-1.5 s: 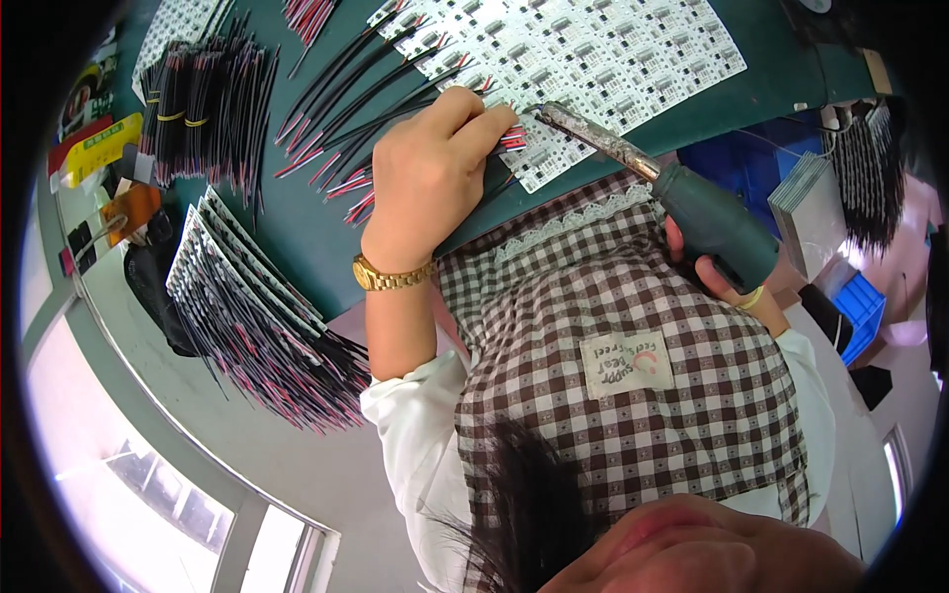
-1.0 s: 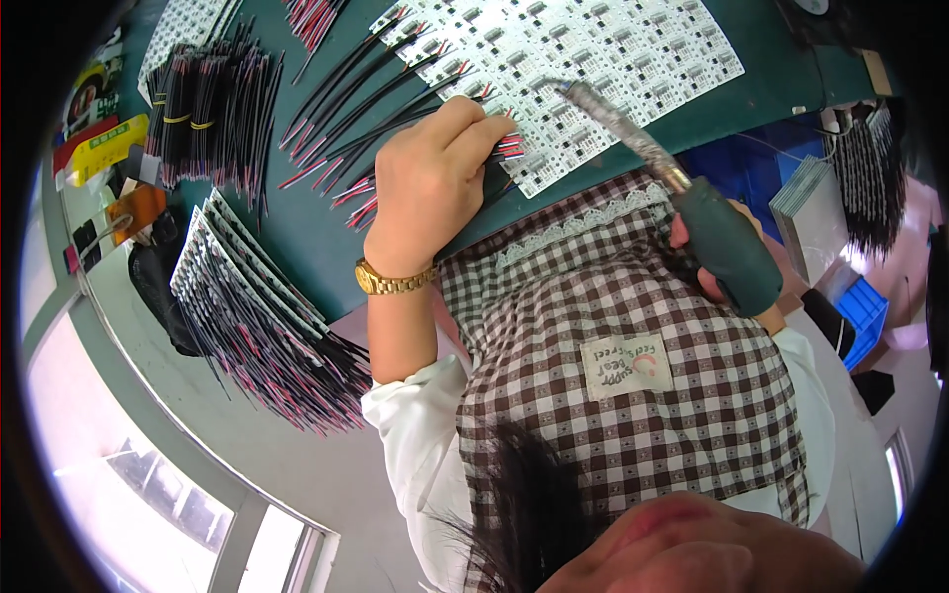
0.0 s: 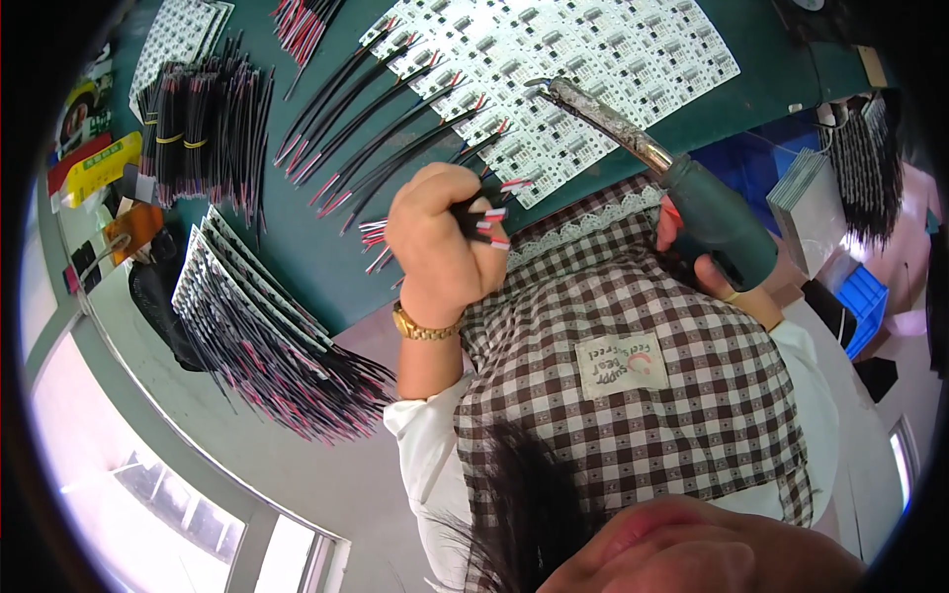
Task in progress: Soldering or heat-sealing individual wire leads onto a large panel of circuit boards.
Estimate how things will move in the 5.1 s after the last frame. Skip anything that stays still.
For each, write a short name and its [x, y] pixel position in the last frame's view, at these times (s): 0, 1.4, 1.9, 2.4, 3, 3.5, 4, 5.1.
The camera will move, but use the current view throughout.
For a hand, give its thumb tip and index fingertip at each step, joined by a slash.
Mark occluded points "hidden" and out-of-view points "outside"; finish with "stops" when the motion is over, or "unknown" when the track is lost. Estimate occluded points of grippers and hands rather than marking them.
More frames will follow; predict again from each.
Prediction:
dark green soldering gun: [704, 208] [712, 228] [698, 232] [712, 237] [701, 242] [719, 241] [704, 246] [726, 241]
bunch of black wires with red and white tips: [437, 227] [459, 224] [466, 223] [466, 223] [459, 219] [465, 219] [467, 215] [472, 236]
left hand: [487, 204]/[477, 181] [499, 189]/[514, 165] [507, 178]/[520, 163] [510, 192]/[520, 163] [508, 184]/[525, 162] [515, 184]/[532, 165] [516, 184]/[535, 168] [522, 202]/[538, 189]
right hand: [704, 275]/[662, 187] [714, 294]/[676, 216] [685, 295]/[681, 259] [694, 290]/[683, 247] [694, 308]/[684, 237] [703, 294]/[693, 267] [698, 313]/[683, 248] [708, 282]/[687, 228]

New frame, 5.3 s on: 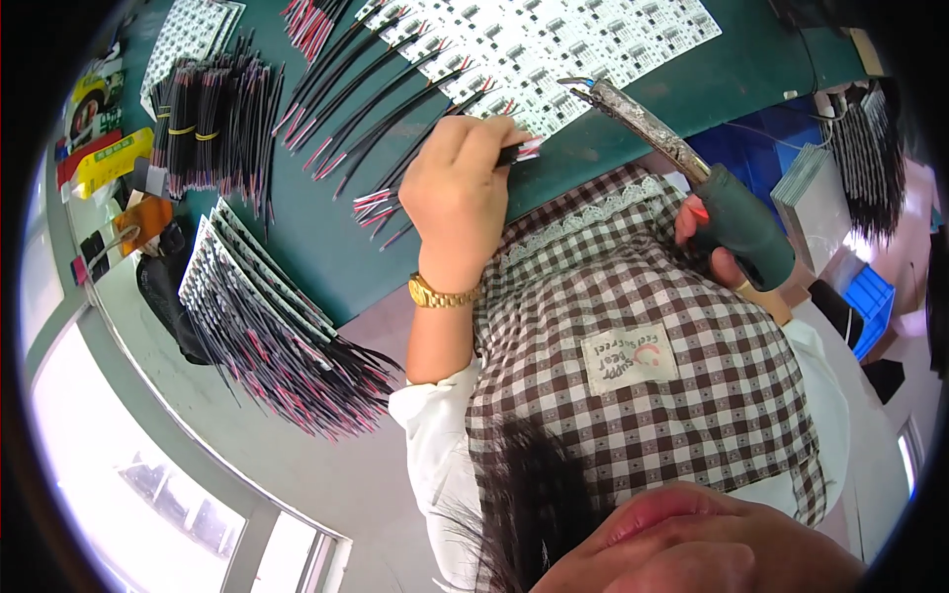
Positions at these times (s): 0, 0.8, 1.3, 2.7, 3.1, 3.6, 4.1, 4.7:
dark green soldering gun: [731, 212] [717, 199] [720, 203] [708, 212] [707, 213] [705, 213] [705, 219] [720, 196]
left hand: [494, 155]/[506, 132] [492, 142]/[504, 123] [517, 138]/[509, 140] [512, 147]/[498, 136] [521, 141]/[505, 132] [514, 154]/[504, 136] stops
right hand: [710, 266]/[680, 192] [693, 238]/[688, 218] [698, 239]/[692, 223] [690, 268]/[684, 226] [694, 262]/[684, 225] [691, 259]/[683, 228] [690, 261]/[686, 246] [723, 252]/[678, 188]

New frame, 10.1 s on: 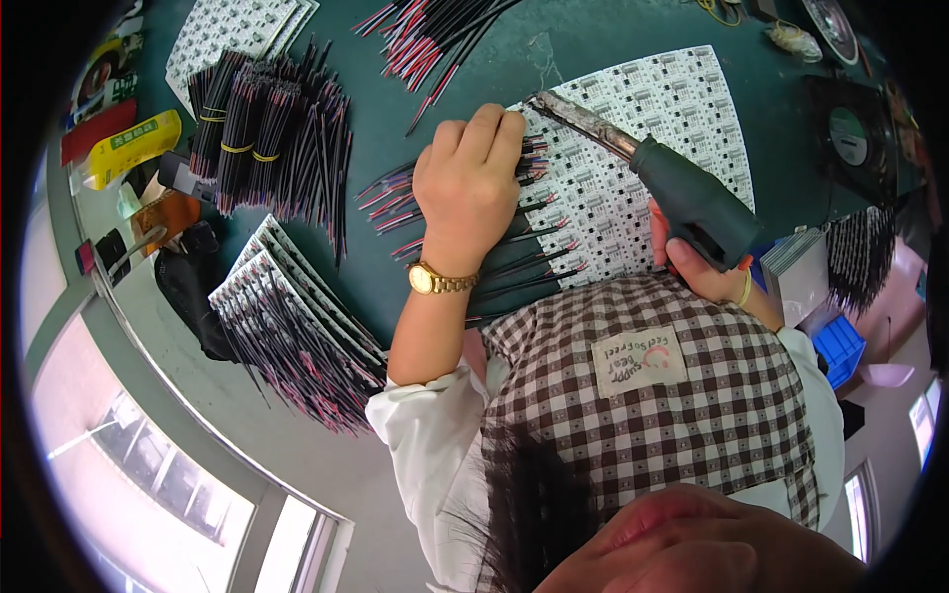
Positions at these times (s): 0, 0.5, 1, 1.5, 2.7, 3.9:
dark green soldering gun: [679, 188] [673, 196] [681, 199] [707, 201] [695, 234] [693, 232]
bunch of black wires with red and blue tips: [457, 172] [459, 183] [460, 175] [466, 174] [472, 200] [481, 167]
left hand: [503, 146]/[520, 120] [501, 156]/[515, 130] [503, 145]/[522, 126] [495, 150]/[533, 125] [536, 171]/[529, 161] [538, 156]/[527, 149]
right hand: [659, 251]/[647, 202] [656, 254]/[642, 236] [670, 264]/[651, 214] [683, 259]/[663, 229] [680, 290]/[670, 239] [684, 282]/[667, 249]

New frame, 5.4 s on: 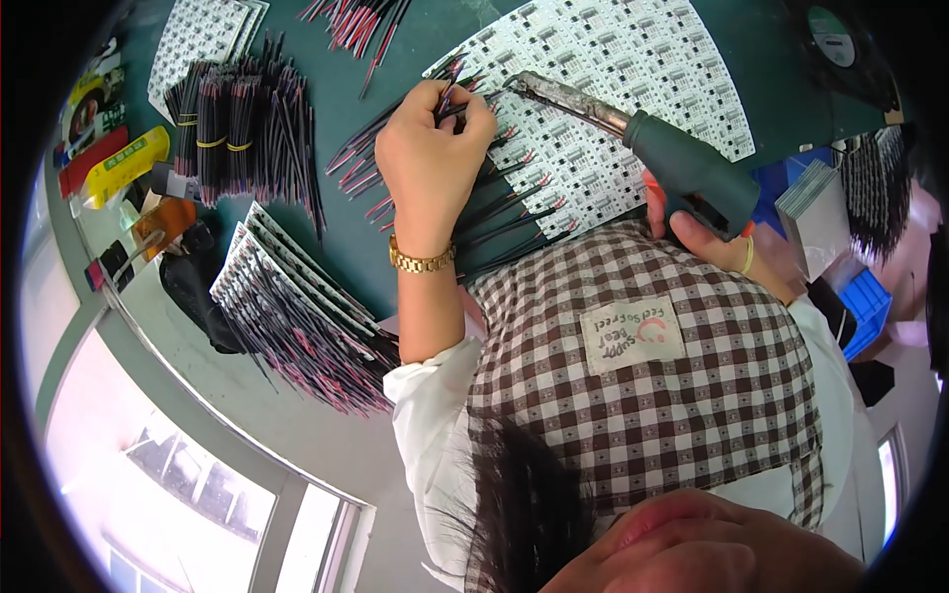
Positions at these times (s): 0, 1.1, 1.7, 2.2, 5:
dark green soldering gun: [676, 162] [677, 169] [659, 171] [715, 141] [779, 180]
bunch of black wires with red and blue tips: [415, 136] [409, 132] [397, 127] [372, 148] [196, 507]
sliding window pane: [156, 452] [156, 452] [156, 452] [156, 452] [133, 541]
left hand: [467, 104]/[454, 102] [468, 103]/[450, 104] [463, 98]/[448, 101] [432, 124]/[420, 124] [180, 528]/[180, 524]
right hand: [672, 221]/[642, 173] [658, 229]/[646, 209] [642, 228]/[639, 216] [704, 216]/[657, 153] [751, 240]/[722, 172]

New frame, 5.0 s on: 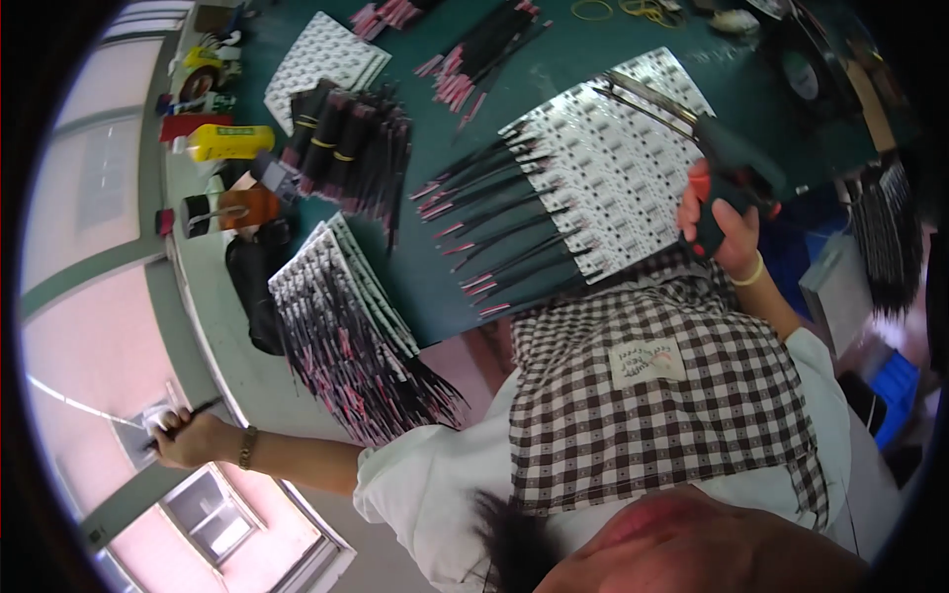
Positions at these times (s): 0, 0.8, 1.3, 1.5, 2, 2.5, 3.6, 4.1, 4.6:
dark green soldering gun: [727, 156] [712, 145] [713, 125] [716, 144] [677, 228] [679, 226] [687, 218] [726, 196] [715, 215]
bunch of black wires with red and blue tips: [181, 427] [499, 187] [509, 187] [514, 188] [520, 192] [531, 191] [533, 187] [538, 183] [548, 212]
sliding window pane: [96, 400] [143, 359] stops
left hand: [152, 431]/[154, 429] [527, 177]/[543, 161] [534, 183]/[552, 157] [545, 185]/[559, 163] [544, 184]/[561, 163] [558, 185]/[572, 164] [562, 174]/[575, 160] [559, 175]/[575, 161] [575, 190]/[570, 186]
right hand: [719, 205]/[690, 168] [707, 182]/[677, 151] [702, 152]/[676, 129] [703, 179]/[683, 147] [666, 268]/[655, 223] [671, 267]/[659, 233] [688, 259]/[672, 235] [725, 233]/[698, 204] [707, 253]/[685, 219]

